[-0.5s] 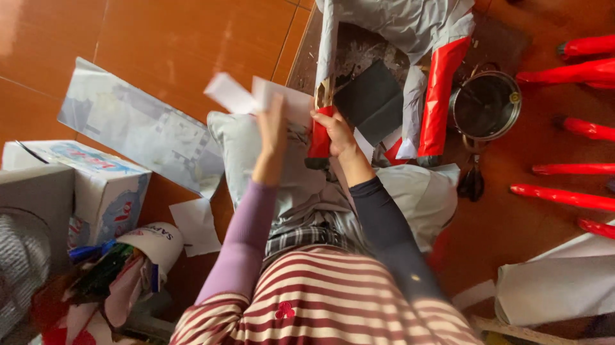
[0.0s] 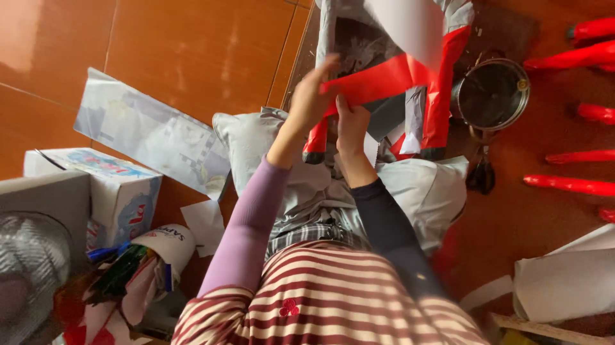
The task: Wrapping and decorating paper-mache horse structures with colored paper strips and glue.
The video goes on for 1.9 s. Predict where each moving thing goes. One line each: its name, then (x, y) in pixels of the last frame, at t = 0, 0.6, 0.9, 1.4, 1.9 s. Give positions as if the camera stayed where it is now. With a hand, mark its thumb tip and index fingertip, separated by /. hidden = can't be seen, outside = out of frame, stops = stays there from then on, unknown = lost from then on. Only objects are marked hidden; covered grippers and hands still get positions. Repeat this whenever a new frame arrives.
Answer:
red paper strip with white backing: (377, 80) (364, 81) (301, 91) (302, 24) (370, 79)
left hand: (340, 95)/(337, 62) (329, 111)/(312, 93) (332, 121)/(305, 87) (325, 44)/(316, 7) (336, 83)/(321, 69)
right hand: (339, 101)/(337, 111) (331, 90)/(328, 95) (321, 76)/(311, 88) (314, 98)/(333, 77) (342, 82)/(339, 85)

